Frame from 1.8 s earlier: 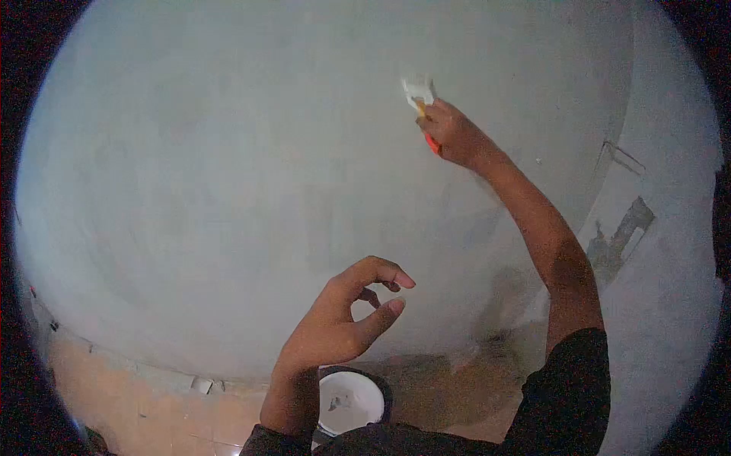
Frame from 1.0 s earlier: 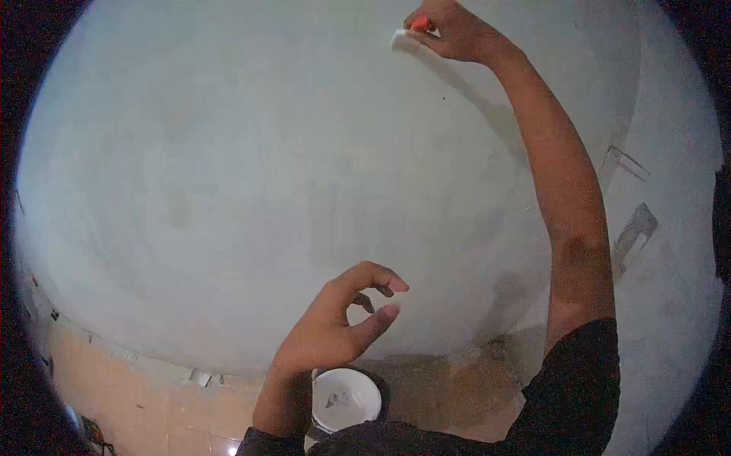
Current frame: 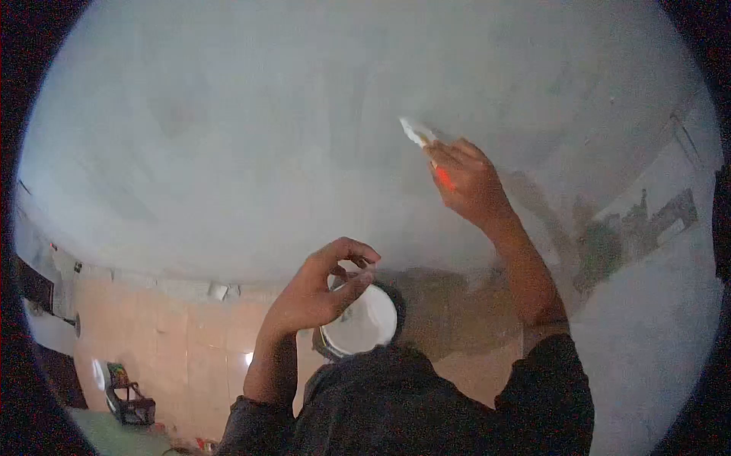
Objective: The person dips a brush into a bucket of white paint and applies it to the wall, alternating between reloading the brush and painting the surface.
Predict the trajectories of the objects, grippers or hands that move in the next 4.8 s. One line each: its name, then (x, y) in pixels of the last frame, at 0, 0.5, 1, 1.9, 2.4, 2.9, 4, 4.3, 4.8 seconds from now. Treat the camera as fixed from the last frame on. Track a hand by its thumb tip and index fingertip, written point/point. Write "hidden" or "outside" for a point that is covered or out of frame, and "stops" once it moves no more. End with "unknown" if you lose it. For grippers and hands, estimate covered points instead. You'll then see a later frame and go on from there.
paintbrush with yellow and orange handle: (425, 144) (389, 285) (372, 300) (364, 314) (363, 306) (346, 312) (358, 312) (366, 298) (381, 245)
left hand: (366, 288)/(372, 268) (334, 274)/(337, 267) (340, 307)/(342, 304) (331, 332)/(333, 330) (322, 332)/(325, 331) (314, 330)/(318, 329) (309, 311)/(312, 306) (315, 298)/(321, 293) (281, 235)/(286, 223)
right hand: (435, 172)/(429, 151) (390, 268)/(393, 272) (371, 307)/(371, 307) (363, 314)/(361, 316) (362, 318)/(361, 316) (347, 322)/(346, 316) (374, 319)/(363, 314) (375, 318)/(368, 302) (383, 271)/(383, 263)

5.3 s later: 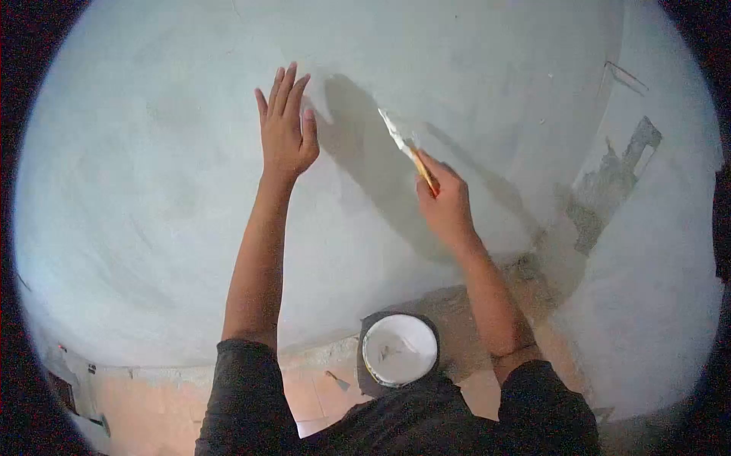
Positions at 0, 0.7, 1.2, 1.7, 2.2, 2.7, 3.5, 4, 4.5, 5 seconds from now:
paintbrush with yellow and orange handle: (409, 150) (386, 162) (378, 5) (385, 86) (411, 177) (369, 115) (401, 39) (388, 191) (356, 17) (365, 116)
left hand: (312, 109)/(308, 80) (315, 115)/(310, 81) (312, 110)/(308, 78) (313, 110)/(314, 72) (317, 160)/(321, 126) (320, 165)/(315, 130) (320, 158)/(314, 125) (316, 154)/(312, 121) (314, 162)/(313, 126) (304, 85)/(292, 48)
right hand: (423, 180)/(424, 153) (403, 183)/(397, 163) (404, 1)/outside (398, 118)/(397, 99) (423, 182)/(421, 175) (387, 137)/(385, 126) (419, 55)/(417, 46) (399, 201)/(393, 191) (373, 31)/(372, 23) (386, 129)/(383, 125)

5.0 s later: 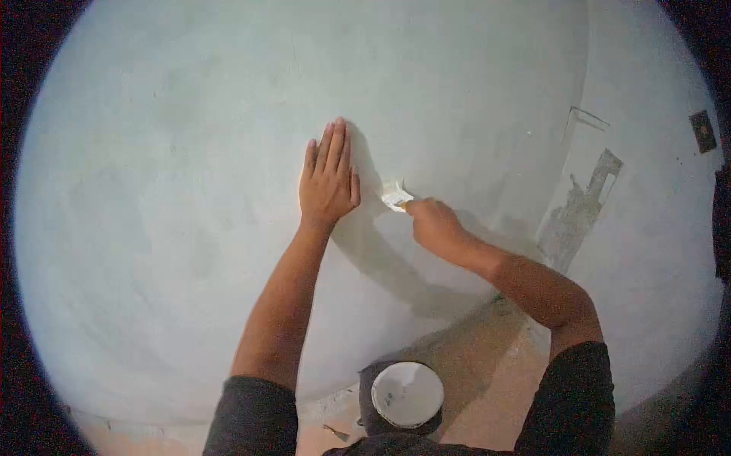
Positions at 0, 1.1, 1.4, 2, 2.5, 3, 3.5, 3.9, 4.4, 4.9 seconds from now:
paintbrush with yellow and orange handle: (403, 203) (403, 73) (380, 54) (383, 24) (388, 213) (374, 145) (380, 255) (358, 98) (342, 225) (337, 19)
right hand: (424, 217)/(419, 212) (414, 95)/(410, 91) (400, 61)/(397, 50) (397, 41)/(395, 39) (407, 218)/(401, 209) (387, 168)/(383, 158) (390, 263)/(387, 256) (366, 122)/(369, 113) (347, 266)/(349, 258) (351, 23)/(356, 17)

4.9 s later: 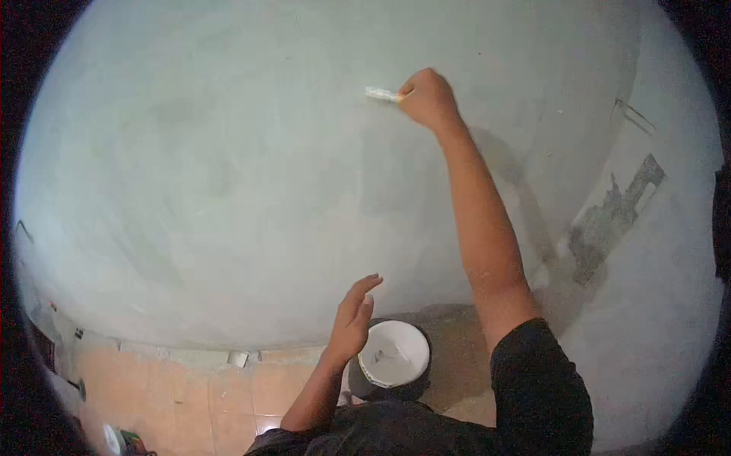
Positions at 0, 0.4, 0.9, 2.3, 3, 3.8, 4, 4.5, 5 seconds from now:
paintbrush with yellow and orange handle: (392, 97) (391, 162) (380, 205) outside (376, 41) outside outside (421, 143) (418, 140)
left hand: (373, 298)/(380, 281) (392, 302)/(400, 285) (340, 268)/(362, 261) (236, 149)/(278, 141) (237, 113)/(284, 107) (240, 144)/(284, 129) (275, 140)/(318, 129) (346, 163)/(376, 155) (306, 165)/(349, 175)
right hand: (403, 104)/(408, 94) (389, 172)/(388, 181) (383, 199)/(380, 208) outside (399, 38)/(398, 30) outside outside (424, 165)/(425, 157) (432, 147)/(431, 139)

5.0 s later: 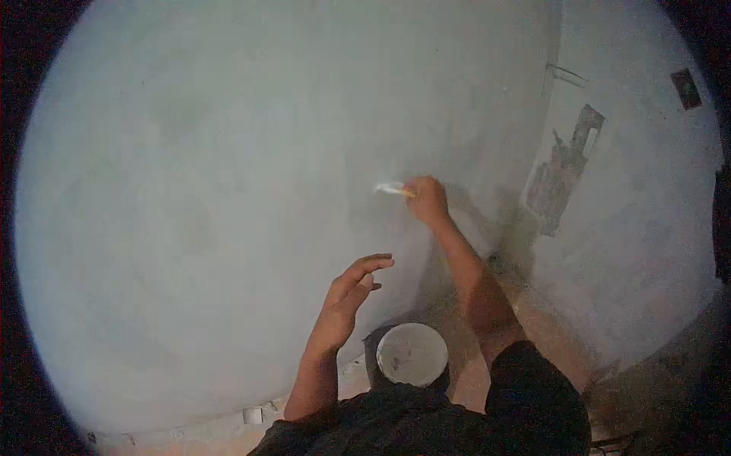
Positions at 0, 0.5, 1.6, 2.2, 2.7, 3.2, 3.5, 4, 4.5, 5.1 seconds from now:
paintbrush with yellow and orange handle: (399, 190) (412, 135) (369, 111) (376, 137) (357, 87) (380, 250) (398, 130) (388, 168) (432, 330) (426, 350)
left hand: (370, 275)/(391, 264) (367, 257)/(404, 241) (350, 211)/(389, 226) (363, 222)/(399, 234) (357, 226)/(393, 237) (352, 246)/(384, 252) (343, 251)/(377, 256) (377, 261)/(398, 265) (411, 322)/(415, 327) (433, 347)/(433, 349)
right hand: (413, 195)/(410, 187) (417, 158)/(418, 149) (376, 134)/(377, 131) (389, 146)/(387, 139) (371, 108)/(373, 108) (384, 249)/(386, 249) (400, 123)/(402, 131) (392, 171)/(395, 181) (433, 327)/(433, 331) (428, 350)/(429, 361)

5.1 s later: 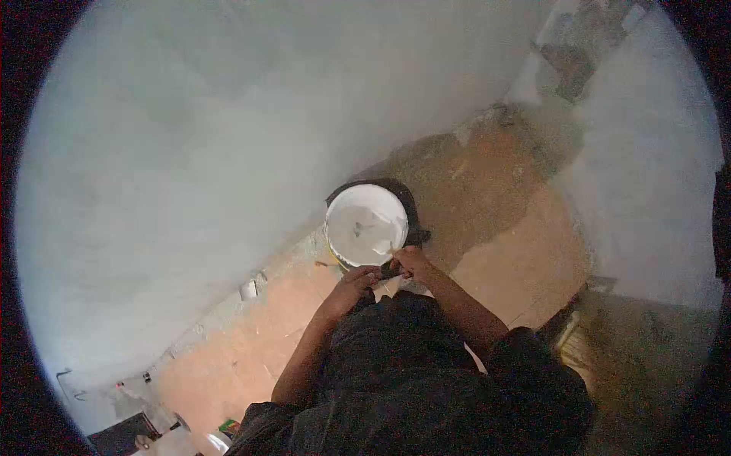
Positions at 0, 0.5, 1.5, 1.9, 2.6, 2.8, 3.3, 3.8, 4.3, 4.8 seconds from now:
paintbrush with yellow and orange handle: (392, 253) (385, 249) (382, 227) (367, 227) (356, 250) (365, 255) (363, 244) (368, 236) (381, 240) (373, 232)
left hand: (376, 278)/(382, 273) (348, 287)/(356, 281) (308, 273)/(317, 270) (300, 269)/(309, 267) (295, 272)/(309, 269) (301, 273)/(314, 268) (310, 279)/(319, 271) (361, 278)/(363, 271) (384, 272)/(386, 268) (362, 274)/(369, 267)
right hand: (393, 254)/(394, 267) (386, 249)/(388, 255) (373, 235)/(377, 234) (361, 234)/(367, 235) (360, 254)/(361, 254) (370, 260)/(368, 257) (378, 247)/(377, 251) (400, 252)/(383, 244) (402, 285)/(385, 256) (382, 265)/(373, 238)

